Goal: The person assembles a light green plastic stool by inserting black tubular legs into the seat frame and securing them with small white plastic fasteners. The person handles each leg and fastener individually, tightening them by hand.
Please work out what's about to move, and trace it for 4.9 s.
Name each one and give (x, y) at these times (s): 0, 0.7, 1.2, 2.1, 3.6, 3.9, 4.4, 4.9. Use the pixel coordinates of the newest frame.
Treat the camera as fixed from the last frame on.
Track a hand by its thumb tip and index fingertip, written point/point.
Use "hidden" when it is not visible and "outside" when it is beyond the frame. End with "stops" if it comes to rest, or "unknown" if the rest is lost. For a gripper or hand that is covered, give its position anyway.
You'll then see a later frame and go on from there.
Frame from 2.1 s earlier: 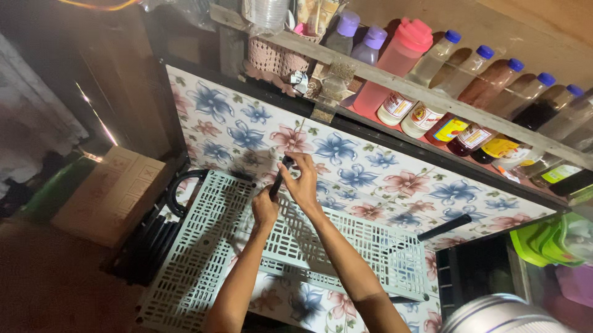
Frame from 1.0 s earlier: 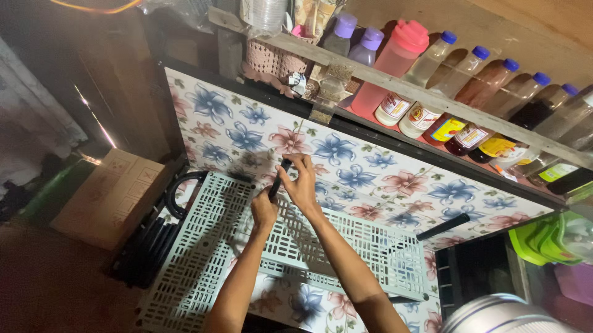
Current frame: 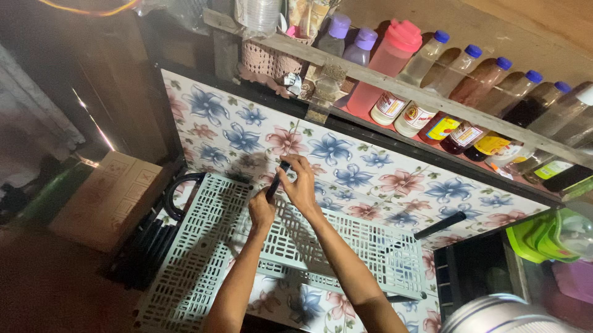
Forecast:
black tubular leg: (275, 182) (277, 183) (278, 181) (281, 181) (294, 242) (225, 257) (165, 300) (155, 260)
left hand: (272, 196)/(270, 188) (271, 196)/(270, 188) (272, 196)/(270, 188) (271, 197)/(270, 187) (260, 247)/(258, 227) (189, 292)/(172, 270) outside (148, 293)/(126, 291)
right hand: (279, 169)/(282, 157) (281, 169)/(284, 160) (282, 170)/(287, 158) (291, 166)/(293, 157) (315, 255)/(328, 242) (252, 254)/(261, 233) (197, 284)/(190, 258) (169, 244)/(157, 229)

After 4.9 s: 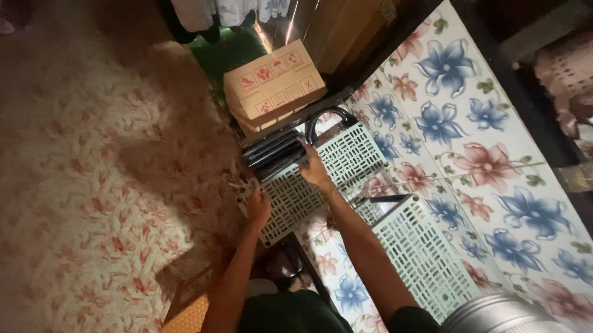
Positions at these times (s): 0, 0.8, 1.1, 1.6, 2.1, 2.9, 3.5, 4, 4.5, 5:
left hand: (261, 188)/(248, 172) (292, 192)/(281, 172) (360, 246)/(364, 225) (390, 261)/(398, 237) (426, 239)/(428, 209) outside outside outside outside outside
right hand: (299, 162)/(300, 141) (301, 165)/(308, 149) (363, 240)/(373, 219) (400, 262)/(413, 245) (440, 251)/(452, 239) outside outside outside outside outside

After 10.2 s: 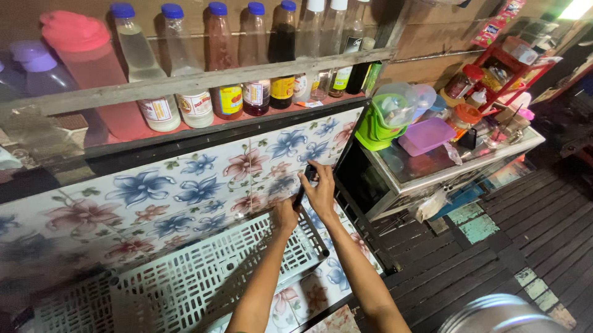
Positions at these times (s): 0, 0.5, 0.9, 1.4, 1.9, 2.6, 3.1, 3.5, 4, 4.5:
black tubular leg: (302, 190) (301, 189) (302, 189) (302, 189) (302, 186) (304, 185) (303, 186) (304, 187) (307, 190) (320, 214)
right hand: (300, 175)/(309, 161) (300, 175)/(310, 160) (305, 172)/(312, 157) (306, 173)/(312, 157) (305, 173)/(308, 159) (306, 171)/(309, 157) (306, 170)/(311, 154) (308, 170)/(310, 155) (312, 178)/(314, 162) (334, 226)/(337, 215)

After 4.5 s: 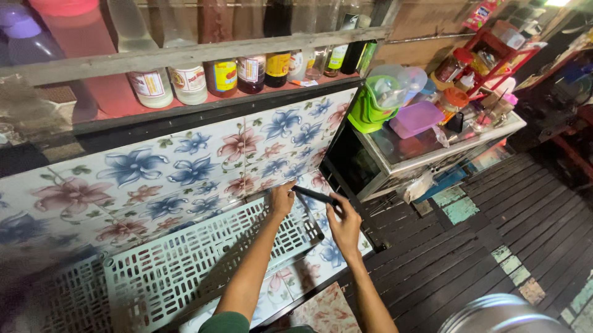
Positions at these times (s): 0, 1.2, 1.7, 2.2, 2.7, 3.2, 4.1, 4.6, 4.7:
black tubular leg: (314, 195) (245, 234) (214, 243) outside outside outside outside hidden hidden
left hand: (292, 192)/(296, 180) (211, 246)/(206, 236) (190, 264)/(173, 252) outside outside outside outside outside outside
right hand: (328, 206)/(332, 195) (282, 227)/(285, 215) (253, 226)/(254, 213) outside outside outside outside outside/(130, 328) outside/(148, 315)

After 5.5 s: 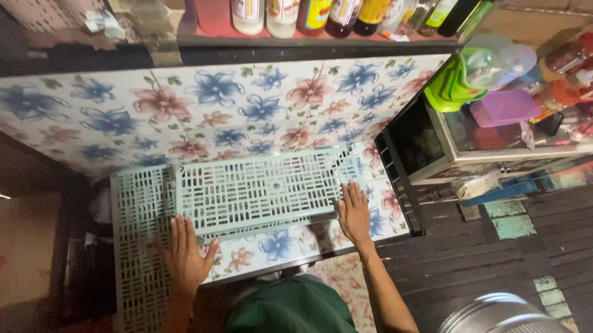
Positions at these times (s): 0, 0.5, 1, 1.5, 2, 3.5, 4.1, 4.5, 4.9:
left hand: (216, 241)/(187, 219) (215, 181)/(189, 163) (306, 173)/(298, 155) (350, 205)/(344, 179) (348, 208)/(360, 190) (336, 209)/(361, 196) stops
right hand: (341, 202)/(345, 185) (333, 160)/(339, 145) (302, 175)/(305, 156) (340, 200)/(349, 182) (351, 204)/(369, 193) (351, 191)/(354, 187) (351, 189)/(349, 193) stops

